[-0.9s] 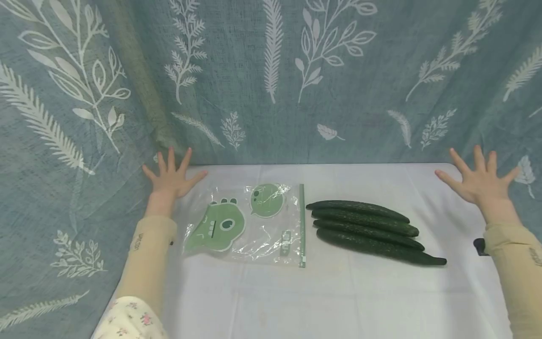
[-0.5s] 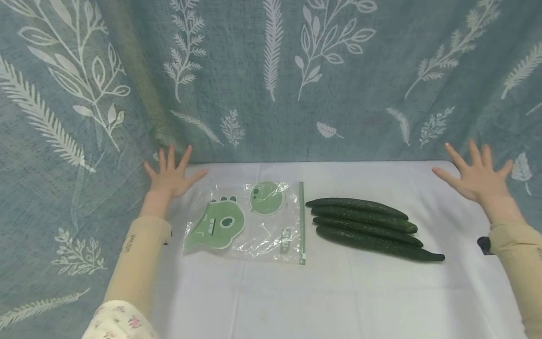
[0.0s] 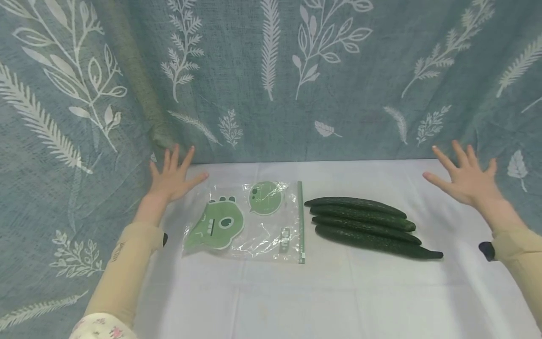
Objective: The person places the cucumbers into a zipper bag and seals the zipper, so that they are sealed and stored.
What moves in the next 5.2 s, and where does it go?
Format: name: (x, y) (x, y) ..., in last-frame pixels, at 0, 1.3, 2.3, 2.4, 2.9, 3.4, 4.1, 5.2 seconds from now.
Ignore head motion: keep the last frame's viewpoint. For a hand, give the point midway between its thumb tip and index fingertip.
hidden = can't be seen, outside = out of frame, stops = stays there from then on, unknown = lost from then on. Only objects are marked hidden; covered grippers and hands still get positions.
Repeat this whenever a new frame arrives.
left hand: (192, 159) (237, 177) (267, 205) (270, 208) (278, 220) (282, 228) stops
right hand: (414, 159) (353, 193) (309, 232) (306, 235) (301, 246) unknown

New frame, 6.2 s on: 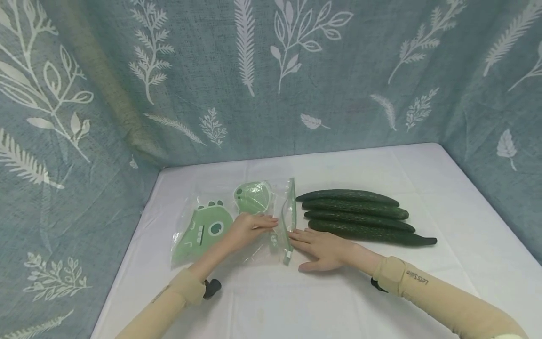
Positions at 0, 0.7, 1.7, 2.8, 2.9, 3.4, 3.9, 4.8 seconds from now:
left hand: (265, 225) (260, 225) (256, 220) (257, 219) stops

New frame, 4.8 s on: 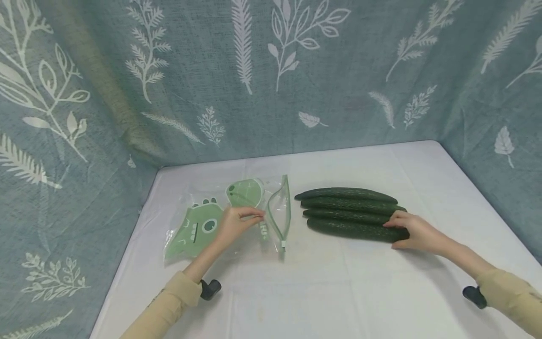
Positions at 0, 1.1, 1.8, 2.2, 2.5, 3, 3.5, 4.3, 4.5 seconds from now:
dark green cucumber: (369, 232) (368, 225) (338, 219) (308, 223) (294, 222) (270, 223) (253, 225) (238, 230) (237, 230)
right hand: (373, 235) (371, 228) (341, 221) (314, 221) (300, 219) (277, 219) (261, 221) (252, 222) (246, 221)

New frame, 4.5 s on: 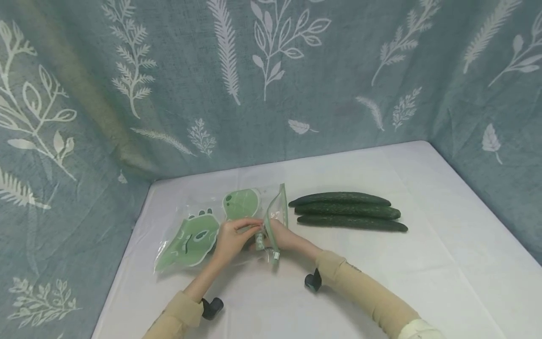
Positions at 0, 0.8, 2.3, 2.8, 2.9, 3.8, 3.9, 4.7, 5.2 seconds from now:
right hand: (241, 231) (254, 236) (277, 222) (297, 220) (300, 220) (335, 206) (341, 206) (359, 217) (358, 226)

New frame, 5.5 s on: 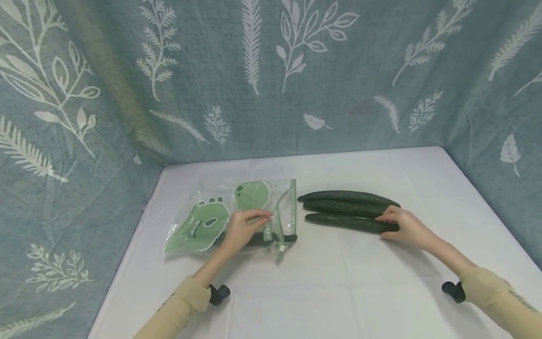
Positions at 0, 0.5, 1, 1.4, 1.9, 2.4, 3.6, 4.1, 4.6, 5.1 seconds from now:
dark green cucumber: (359, 223) (360, 227) (360, 225) (353, 218) (347, 217) (331, 215) (283, 219) (265, 221) (253, 224) (247, 226)
right hand: (364, 227) (365, 228) (366, 226) (361, 222) (355, 219) (335, 215) (289, 217) (273, 217) (261, 220) (258, 225)

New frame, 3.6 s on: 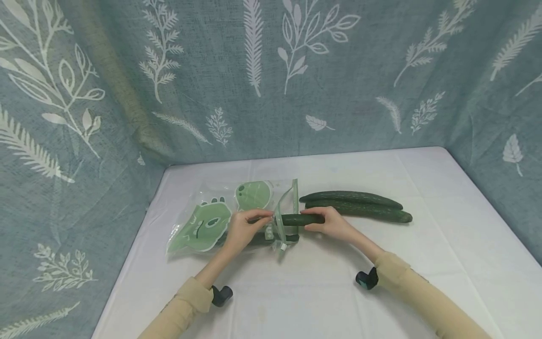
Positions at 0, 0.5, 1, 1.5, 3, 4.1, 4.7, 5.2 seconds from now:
dark green cucumber: (286, 220) (268, 222) (256, 225) (250, 228) stops
right hand: (291, 217) (275, 218) (264, 221) (261, 226) (262, 223) (283, 216) (305, 211) (328, 201)

